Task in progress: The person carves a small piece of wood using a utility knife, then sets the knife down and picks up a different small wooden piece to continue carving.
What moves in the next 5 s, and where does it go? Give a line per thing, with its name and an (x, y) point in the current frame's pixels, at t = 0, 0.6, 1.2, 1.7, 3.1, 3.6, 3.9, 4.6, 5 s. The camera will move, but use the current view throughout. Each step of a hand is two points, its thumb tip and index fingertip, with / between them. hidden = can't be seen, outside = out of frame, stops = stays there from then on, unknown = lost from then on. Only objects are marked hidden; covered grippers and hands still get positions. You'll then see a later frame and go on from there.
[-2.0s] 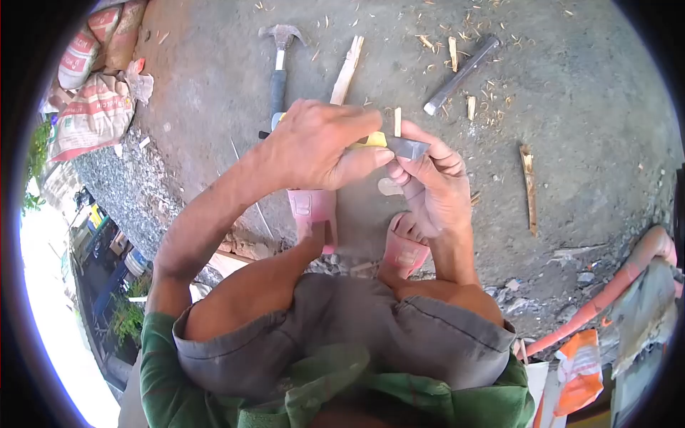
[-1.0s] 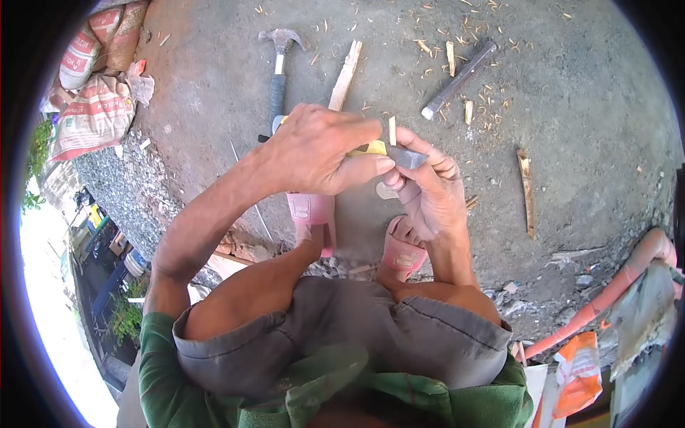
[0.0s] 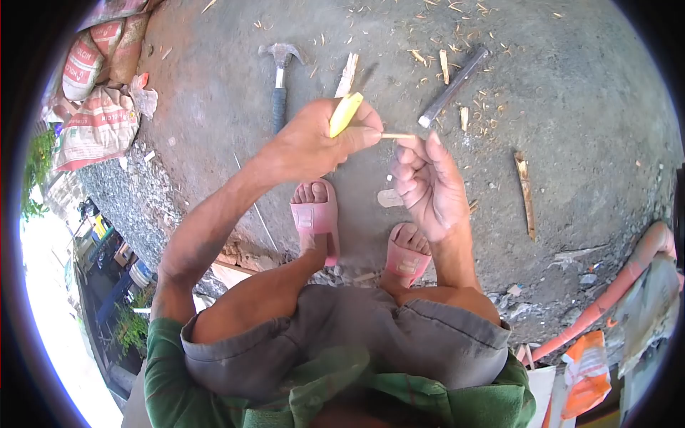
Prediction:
yellow utility knife: (345, 113) (355, 136) (351, 116) (341, 151) (328, 177) (362, 153) (358, 151) (366, 157) (372, 146)
thin pale wooden peg: (398, 136) (406, 141) (380, 152) (462, 229) hidden hidden hidden hidden hidden
short chunky wood piece: (463, 118) (463, 118) (463, 118) (463, 118) (466, 115) (409, 151) (401, 155) (400, 151) (397, 141)
left hand: (374, 137)/(372, 135) (379, 144)/(372, 150) (356, 130)/(345, 115) (359, 157)/(342, 156) (348, 183)/(343, 184) (390, 166)/(392, 152) (386, 165)/(385, 151) (382, 160)/(381, 154) (389, 148)/(383, 146)
right hand: (424, 147)/(401, 137) (404, 151)/(406, 139) (390, 168)/(383, 156) (459, 234)/(457, 232) (465, 124)/(475, 109) (412, 158)/(416, 138) (405, 163)/(407, 148) (405, 162)/(408, 144) (402, 152)/(404, 140)

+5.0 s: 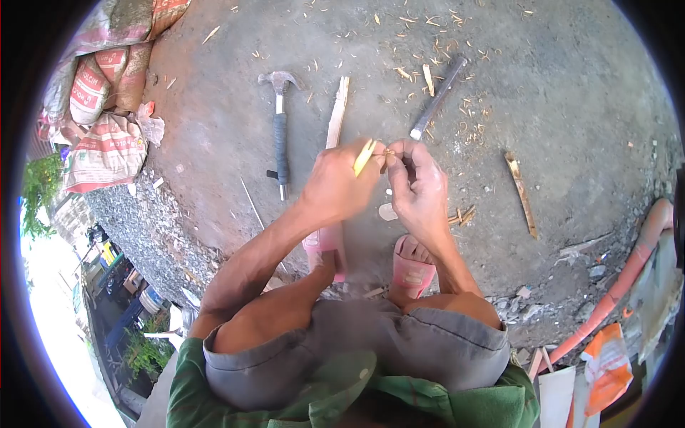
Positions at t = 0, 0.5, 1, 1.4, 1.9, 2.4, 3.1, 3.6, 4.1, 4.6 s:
yellow utility knife: (364, 157) (361, 134) (343, 134) (349, 141) (365, 144) (353, 185) (370, 150) (385, 179) (373, 178) (372, 180)
short chunky wood piece: (389, 153) (385, 134) (387, 130) (396, 135) (413, 143) (445, 136) (439, 143) (401, 160) (399, 165) (396, 170)
left hand: (380, 158)/(375, 158) (372, 136)/(371, 133) (377, 131)/(377, 120) (381, 150)/(381, 146) (372, 157)/(363, 138) (434, 122)/(421, 104) (370, 173)/(357, 160) (393, 193)/(372, 175) (383, 189)/(358, 174) (379, 190)/(360, 174)
right hand: (393, 161)/(394, 150) (389, 135)/(390, 131) (394, 137)/(390, 130) (402, 139)/(400, 126) (414, 150)/(419, 131) (450, 145)/(455, 131) (447, 144)/(447, 133) (413, 176)/(407, 147) (410, 180)/(403, 153) (408, 181)/(399, 161)

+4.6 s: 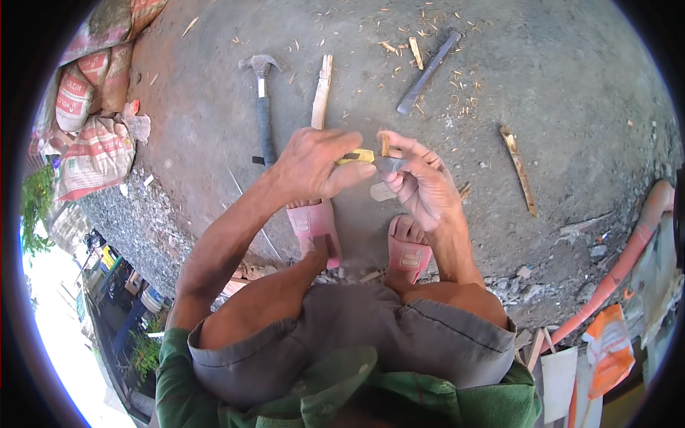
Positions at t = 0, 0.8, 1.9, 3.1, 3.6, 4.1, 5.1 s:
yellow utility knife: (356, 157) (355, 158) (281, 138) (369, 224) (369, 249) (336, 161) (320, 164)
short chunky wood piece: (384, 147) (381, 148) (373, 140) (412, 246) (390, 238) (363, 265) (367, 264)
left hand: (365, 168)/(345, 152) (368, 168)/(344, 156) (311, 155)/(293, 137) (376, 232)/(359, 207) (375, 259)/(354, 233) (348, 161)/(326, 155) (334, 163)/(322, 154)
right hand: (397, 157)/(387, 136) (396, 165)/(390, 147) (390, 148)/(380, 134) (416, 261)/(411, 247) (400, 262)/(393, 242) (377, 272)/(371, 260) (378, 267)/(377, 258)

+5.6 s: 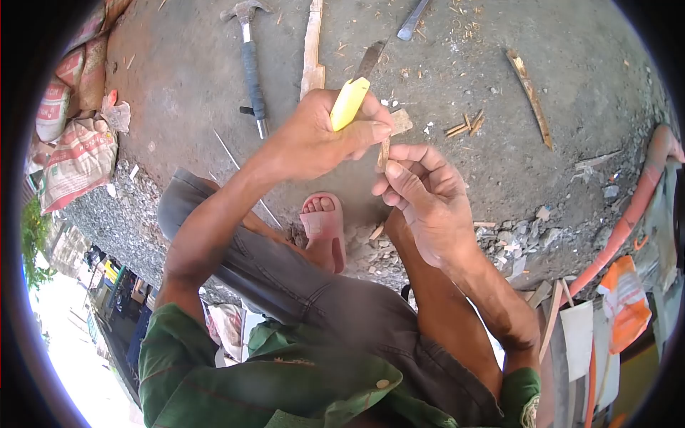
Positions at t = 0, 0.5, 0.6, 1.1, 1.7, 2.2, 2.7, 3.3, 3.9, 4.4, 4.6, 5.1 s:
yellow utility knife: (348, 104) (382, 161) (381, 163) (362, 134) (379, 143) (378, 168) (374, 167) (368, 175) (332, 129) (328, 131) (344, 139) (362, 152)
short chunky wood piece: (383, 154) (401, 148) (398, 152) (395, 162) (400, 162) (390, 159) (395, 155) (381, 169) (376, 166) (391, 137) (398, 135) (385, 133)
left hand: (384, 130)/(385, 131) (393, 178)/(365, 159) (390, 183)/(370, 157) (371, 151)/(353, 130) (386, 158)/(366, 140) (384, 185)/(373, 165) (385, 185)/(366, 163) (372, 187)/(351, 167) (360, 160)/(362, 152) (376, 150)/(372, 137) (380, 150)/(370, 144) (381, 170)/(350, 146)
right hand: (392, 164)/(388, 152) (413, 175)/(401, 152) (411, 179)/(398, 154) (407, 160)/(397, 153) (411, 169)/(398, 146) (404, 183)/(392, 163) (408, 181)/(403, 164) (399, 200)/(395, 177) (389, 166)/(377, 161) (396, 160)/(391, 149) (403, 154)/(396, 150) (399, 163)/(391, 146)

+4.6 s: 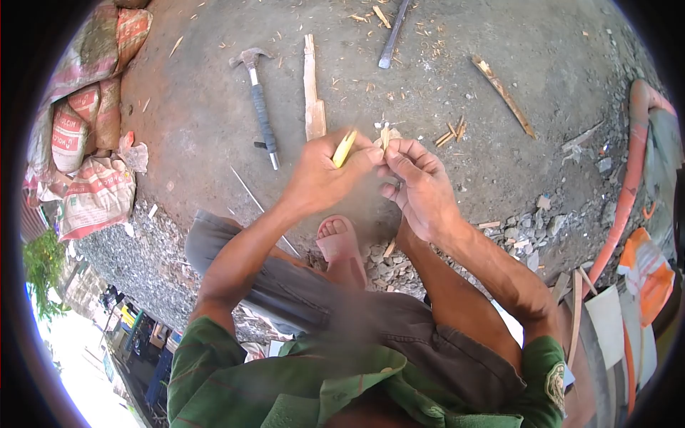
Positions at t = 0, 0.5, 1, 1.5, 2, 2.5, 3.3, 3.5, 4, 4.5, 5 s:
yellow utility knife: (344, 149) (360, 157) (352, 148) (349, 158) (284, 104) (357, 164) (318, 137) (316, 136) (349, 161) (310, 115) (360, 167)
short chunky wood piece: (385, 139) (374, 139) (370, 138) (368, 155) (366, 176) (369, 142) (359, 171) (357, 172) (359, 145) (362, 167) (372, 148)
left hand: (373, 153)/(365, 151) (376, 168)/(350, 155) (363, 159)/(342, 145) (358, 172)/(347, 146) (306, 117)/(297, 114) (364, 176)/(343, 165) (356, 150)/(357, 156) (351, 151)/(353, 158) (358, 175)/(339, 164) (321, 122)/(315, 123) (368, 183)/(357, 165)
right hand: (391, 153)/(385, 151) (389, 160)/(381, 149) (385, 159)/(381, 155) (381, 166)/(375, 170) (376, 185)/(376, 190) (377, 160)/(368, 155) (367, 167)/(356, 176) (367, 177)/(362, 190) (373, 164)/(365, 168) (377, 166)/(374, 173) (383, 164)/(376, 167)

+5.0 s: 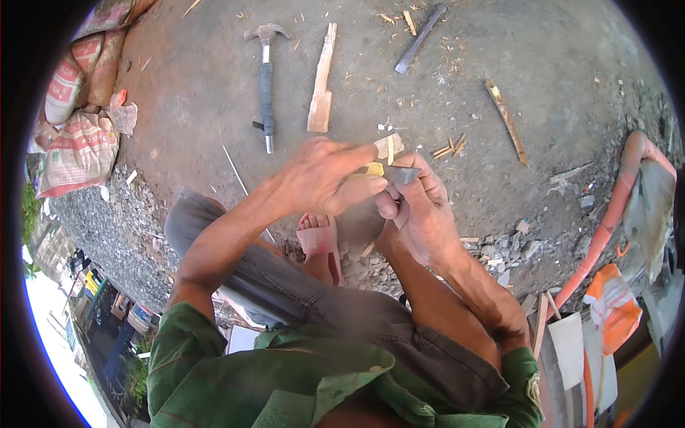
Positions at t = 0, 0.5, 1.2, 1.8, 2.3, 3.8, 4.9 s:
yellow utility knife: (372, 169) (334, 103) (374, 174) (335, 131) (334, 132) (374, 167) (378, 176)
short chunky wood piece: (391, 153) (361, 192) (392, 162) (378, 178) (374, 171) (393, 157) (397, 165)
left hand: (379, 187)/(368, 166) (347, 116)/(332, 110) (383, 192)/(370, 164) (375, 157)/(383, 154) (368, 145)/(365, 141) (378, 180)/(362, 164) (388, 190)/(372, 170)
right hand: (398, 171)/(390, 173) (368, 215)/(371, 226) (395, 186)/(390, 193) (389, 183)/(386, 202) (386, 183)/(377, 172) (403, 184)/(395, 159) (405, 184)/(399, 161)

